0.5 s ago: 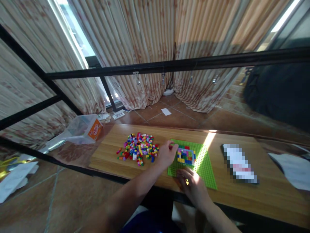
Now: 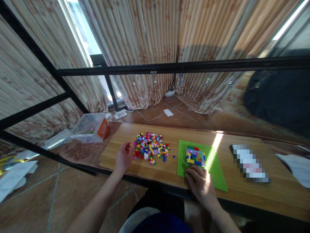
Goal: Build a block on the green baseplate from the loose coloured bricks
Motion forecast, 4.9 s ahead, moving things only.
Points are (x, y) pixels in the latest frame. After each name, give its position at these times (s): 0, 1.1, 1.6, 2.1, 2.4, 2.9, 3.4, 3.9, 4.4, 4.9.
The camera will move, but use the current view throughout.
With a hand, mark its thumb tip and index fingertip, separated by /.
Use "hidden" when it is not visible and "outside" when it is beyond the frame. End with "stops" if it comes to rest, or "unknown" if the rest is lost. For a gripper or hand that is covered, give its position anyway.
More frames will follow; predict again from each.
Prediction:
right hand: (188, 175)/(185, 172) (200, 167)/(199, 168) (197, 157)/(197, 160) (198, 157)/(198, 159) (198, 157)/(197, 160) (197, 156)/(198, 159) (196, 158)/(199, 159) (197, 159)/(197, 159) (200, 160)/(199, 160) (202, 162)/(201, 161)

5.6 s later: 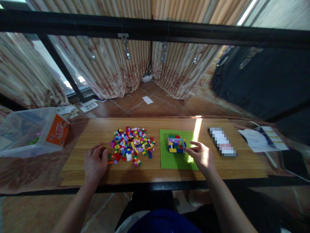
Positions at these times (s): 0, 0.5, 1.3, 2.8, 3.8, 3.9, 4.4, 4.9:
right hand: (186, 148)/(189, 143) (184, 147)/(188, 142) (176, 153)/(185, 144) (177, 156)/(173, 153) (186, 146)/(186, 147) stops

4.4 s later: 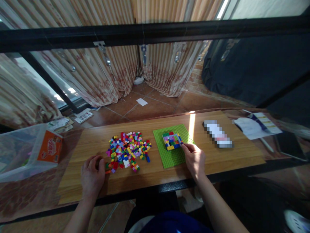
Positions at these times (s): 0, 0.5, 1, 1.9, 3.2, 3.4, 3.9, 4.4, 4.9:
long dark blue brick: (147, 158) (147, 158) (147, 158) (148, 158) (176, 142) (176, 142) (175, 142) stops
right hand: (182, 144)/(183, 146) (182, 144)/(182, 147) (183, 146)/(183, 146) (149, 160)/(149, 159) (178, 140)/(176, 143) (179, 141)/(177, 141) (177, 141)/(175, 141) stops

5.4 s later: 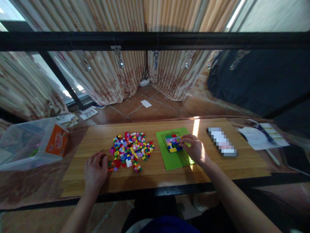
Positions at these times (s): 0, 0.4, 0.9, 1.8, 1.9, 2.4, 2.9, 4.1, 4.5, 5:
right hand: (180, 143)/(179, 144) (181, 142)/(182, 140) (177, 139)/(180, 137) (180, 158)/(177, 156) (168, 163)/(166, 162) (147, 161)/(146, 162) (149, 164)/(147, 165) (184, 147)/(184, 148) stops

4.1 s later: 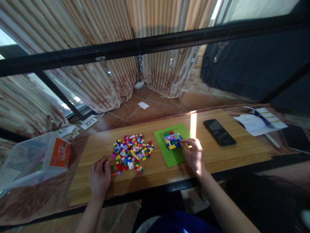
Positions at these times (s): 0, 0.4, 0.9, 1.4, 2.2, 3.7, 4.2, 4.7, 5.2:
right hand: (183, 143)/(182, 144) (183, 142)/(183, 143) (182, 141)/(182, 144) (182, 140)/(182, 145) (169, 155)/(167, 154) (161, 157)/(157, 157) (185, 149)/(184, 148) (185, 144)/(184, 144) (184, 142)/(185, 141)

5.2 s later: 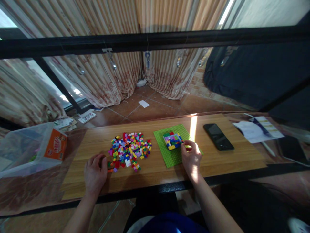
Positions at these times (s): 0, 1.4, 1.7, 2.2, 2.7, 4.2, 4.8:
green baseplate with brick structure: (175, 144) (180, 147) (183, 154) (169, 152) (166, 152) stops
small red brick: hidden hidden hidden hidden hidden (164, 147) (173, 146)
right hand: (184, 144)/(184, 143) (187, 144)/(185, 141) (187, 146)/(183, 144) (172, 145)/(167, 143) (169, 144)/(165, 143) (165, 149)/(162, 146) (174, 147)/(174, 146)

